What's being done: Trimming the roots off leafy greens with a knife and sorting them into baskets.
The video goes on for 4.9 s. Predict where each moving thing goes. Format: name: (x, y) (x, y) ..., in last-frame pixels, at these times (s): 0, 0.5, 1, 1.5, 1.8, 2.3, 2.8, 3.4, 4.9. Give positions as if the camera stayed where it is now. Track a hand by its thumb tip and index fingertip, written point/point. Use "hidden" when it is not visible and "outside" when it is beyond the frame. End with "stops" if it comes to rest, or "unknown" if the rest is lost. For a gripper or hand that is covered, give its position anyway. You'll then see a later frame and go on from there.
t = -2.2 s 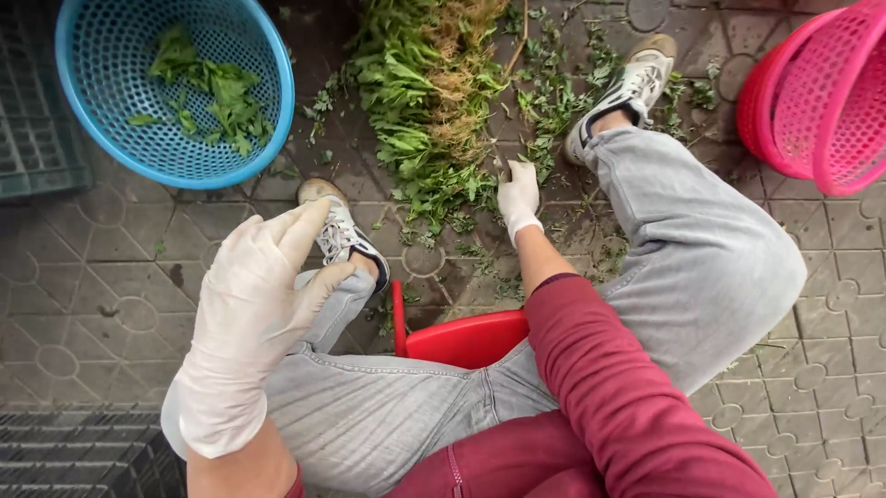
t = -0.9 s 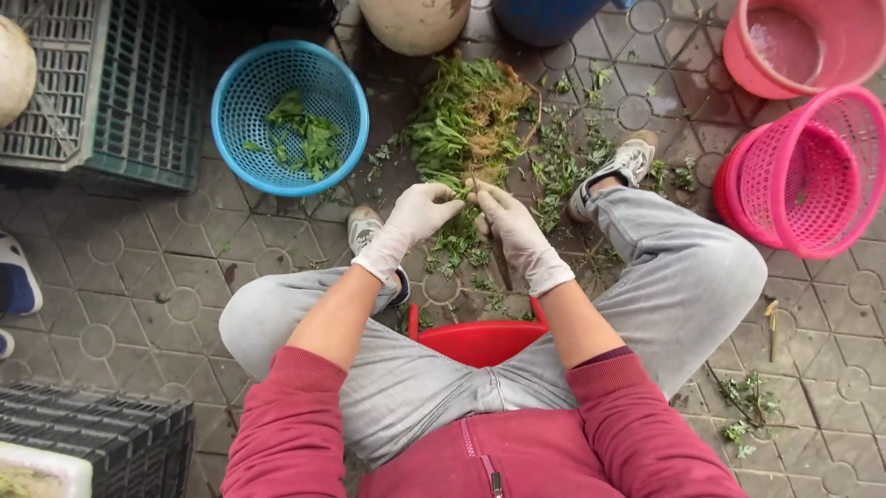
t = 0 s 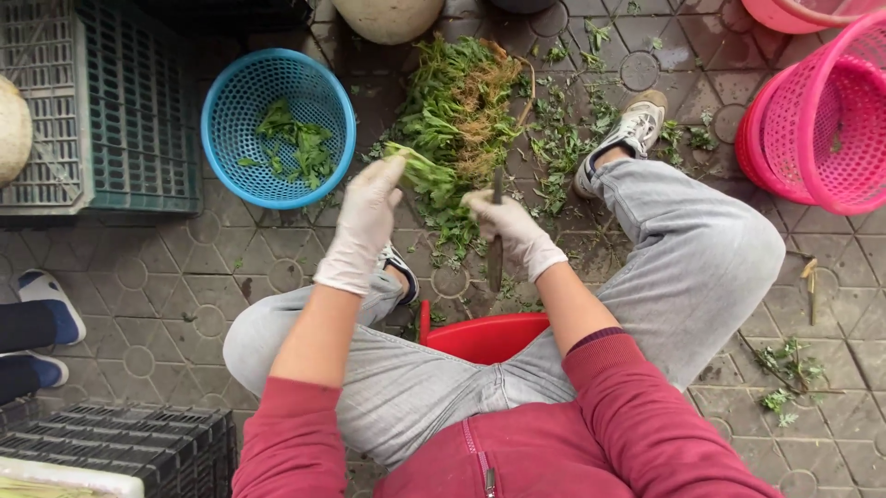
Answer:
knife: (496, 228) (515, 194) (501, 199) (495, 187) (517, 220) (499, 233) (492, 227) (491, 227) (507, 218)
leafy green sprig: (426, 173) (253, 128) hidden hidden hidden hidden hidden hidden hidden
leafy green sprig: hidden hidden (477, 209) (468, 199) (469, 180) (467, 185) (466, 177) (465, 174) hidden
left hand: (405, 152)/(393, 150) (240, 140)/(224, 129) (218, 108)/(193, 89) (441, 201)/(442, 179) (461, 197)/(462, 190) (462, 195)/(463, 186) (464, 191)/(457, 178) (458, 175)/(449, 175) (429, 188)/(419, 178)
right hand: (468, 201)/(472, 199) (518, 203)/(507, 198) (504, 208)/(505, 205) (472, 203)/(471, 193) (493, 166)/(481, 166) (479, 176)/(470, 169) (479, 173)/(471, 162) (481, 174)/(475, 163) (470, 198)/(475, 198)

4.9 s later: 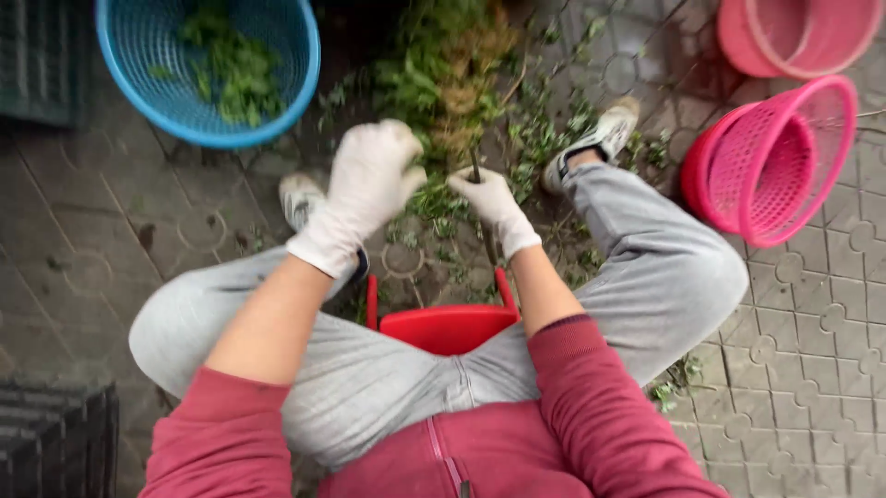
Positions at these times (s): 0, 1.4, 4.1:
knife: (483, 208) (457, 204) hidden
left hand: (419, 166)/(409, 152) (311, 122)/(260, 55) (405, 181)/(396, 142)
right hand: (449, 179)/(453, 180) (458, 206)/(450, 199) unknown

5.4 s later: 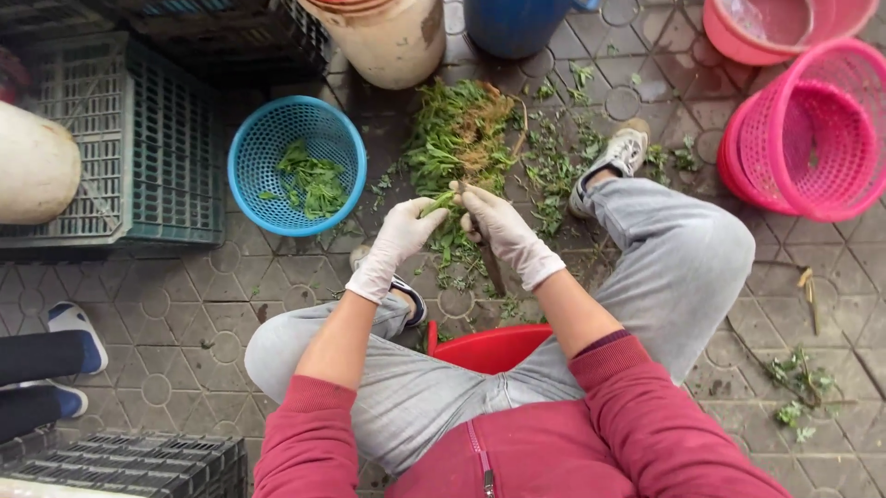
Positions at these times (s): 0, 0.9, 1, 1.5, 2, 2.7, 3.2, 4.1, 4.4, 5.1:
knife: (487, 252) (520, 266) (514, 265) (508, 260) (507, 224) (487, 190) (484, 245) (501, 198) (457, 190) (493, 202)
leafy green sprig: (440, 203) (281, 173) (288, 175) hidden hidden hidden hidden hidden hidden hidden
leafy green sprig: hidden hidden hidden hidden (459, 223) (457, 212) (453, 199) hidden hidden hidden
left hand: (447, 213)/(445, 209) (296, 176)/(252, 155) (295, 168)/(253, 148) (342, 199)/(346, 191) (381, 195)/(378, 177) (452, 222)/(446, 193) (452, 205)/(447, 199) (355, 176)/(333, 153) (379, 176)/(356, 150) (449, 211)/(448, 189)
right hand: (466, 188)/(455, 186) (528, 218)/(527, 224) (514, 217)/(513, 221) (522, 215)/(515, 220) (479, 215)/(479, 212) (460, 207)/(464, 202) (465, 197)/(463, 197) (463, 198)/(463, 196) (461, 205)/(463, 204) (453, 192)/(455, 176)

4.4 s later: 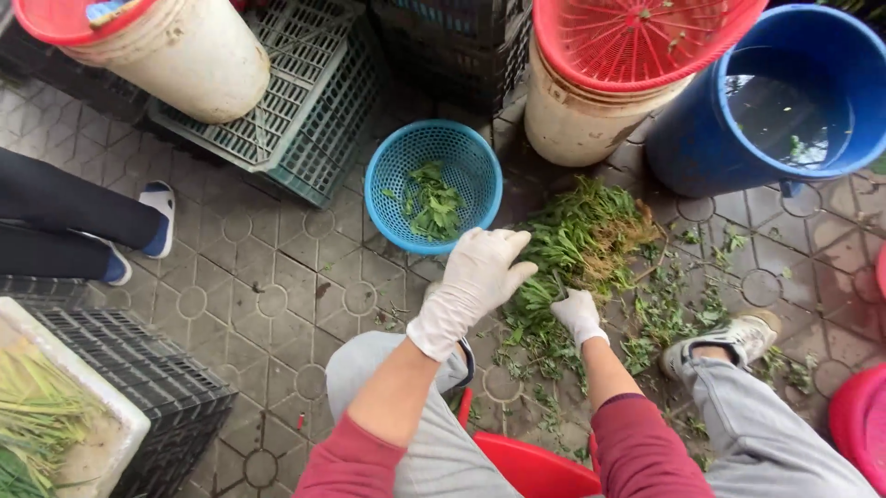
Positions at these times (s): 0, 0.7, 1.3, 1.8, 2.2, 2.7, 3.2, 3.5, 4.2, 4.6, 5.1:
knife: (561, 288) (626, 350) (616, 353) (606, 364) (597, 374) (596, 378) (562, 359) (548, 352) (599, 365) (619, 375) (595, 373)
leafy green sprig: (543, 297) (562, 311) (561, 312) (545, 268) (557, 321) (556, 321) (523, 274) (471, 218) hidden hidden hidden
leafy green sprig: hidden hidden hidden hidden hidden hidden (531, 379) (531, 379) (572, 327) (584, 313) (579, 315)
left hand: (536, 268)/(528, 234) (572, 329)/(581, 306) (565, 304)/(565, 296) (545, 260)/(546, 262) (567, 307)/(564, 311) (579, 339)/(568, 333) (534, 285)/(528, 283) (493, 226)/(478, 190) (575, 351)/(582, 291) (585, 323)/(570, 324) (578, 328)/(566, 328)
right hand: (557, 304)/(558, 303) (592, 318)/(600, 303) (595, 317)/(617, 296) (565, 348)/(572, 336) (597, 324)/(591, 305) (592, 325)/(586, 316) (637, 325)/(628, 323) (539, 356)/(547, 366) (578, 343)/(586, 342) (655, 330)/(611, 314) (599, 323)/(598, 312)

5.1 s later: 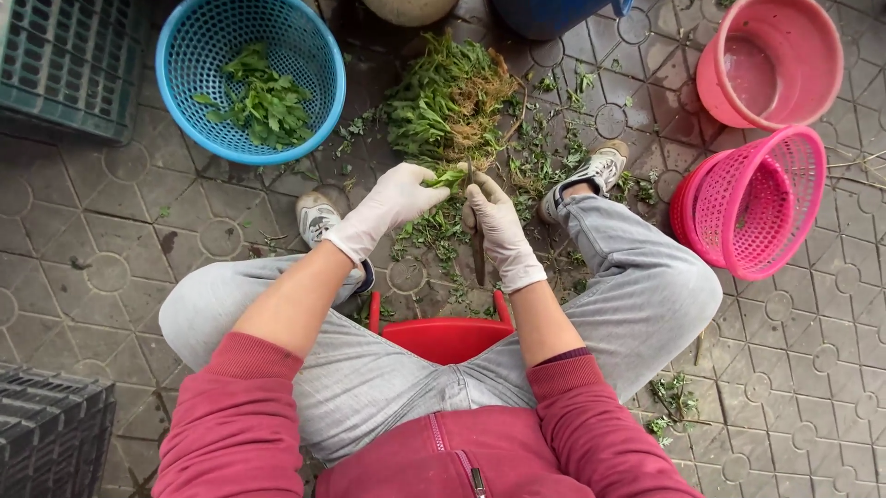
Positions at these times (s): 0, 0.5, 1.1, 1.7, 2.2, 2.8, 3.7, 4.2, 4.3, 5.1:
knife: (478, 232) (476, 239) (500, 193) (511, 156) (500, 195) (469, 232) (480, 196) (496, 192) (505, 192) (462, 241)
leafy green sprig: hidden hidden hidden (491, 148) (455, 145) (438, 175) hidden hidden hidden hidden
leafy green sprig: hidden hidden hidden hidden hidden hidden (428, 181) (439, 180) (442, 181) (448, 182)
left hand: (451, 193)/(442, 197) (445, 199)/(439, 199) (345, 143)/(314, 94) (375, 191)/(365, 145) (436, 171)/(437, 131) (434, 177)/(423, 170) (334, 120)/(291, 60) (434, 186)/(430, 164) (442, 199)/(435, 180) (447, 194)/(441, 188)
right hand: (470, 183)/(468, 173) (491, 172)/(486, 175) (504, 160)/(507, 147) (506, 160)/(509, 150) (493, 156)/(485, 137) (465, 179)/(455, 172) (445, 178)/(449, 176) (465, 188)/(470, 175) (469, 186)/(475, 173) (469, 167)/(466, 164)

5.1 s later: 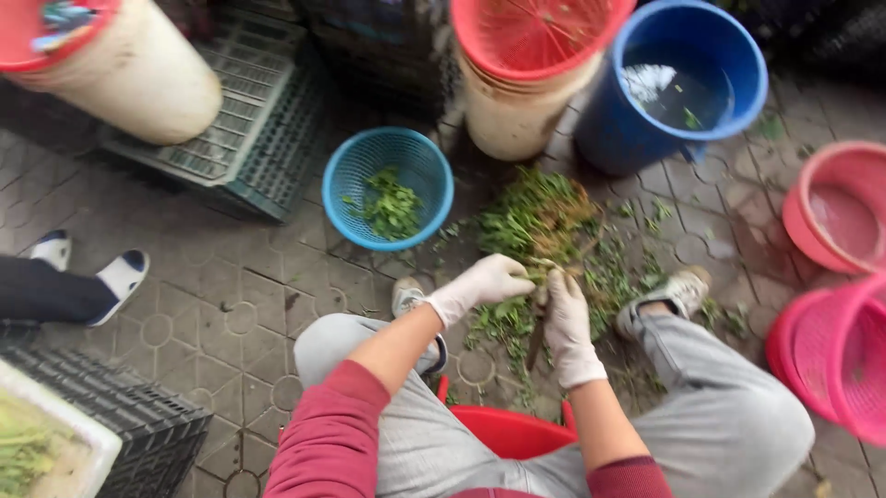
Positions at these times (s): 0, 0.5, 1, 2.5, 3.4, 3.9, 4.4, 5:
knife: (539, 329) (561, 316) hidden (523, 320) (550, 301) (561, 330) (537, 327) (558, 291)
leafy green sprig: hidden hidden (483, 282) (513, 266) hidden hidden hidden hidden
leafy green sprig: hidden hidden hidden hidden (505, 288) (518, 276) (515, 274) (515, 299)
left hand: (530, 284)/(524, 279) (400, 198)/(356, 152) (453, 213)/(434, 186) (516, 276)/(513, 278) (462, 231)/(448, 200) (512, 284)/(511, 269) (515, 282)/(516, 277) (503, 292)/(503, 289)
right hand: (552, 265)/(548, 262) (542, 311)/(546, 309) (477, 294)/(480, 300) (531, 264)/(527, 261) (518, 288)/(520, 286) (555, 268)/(542, 267) (533, 278)/(530, 260) (570, 273)/(557, 272)

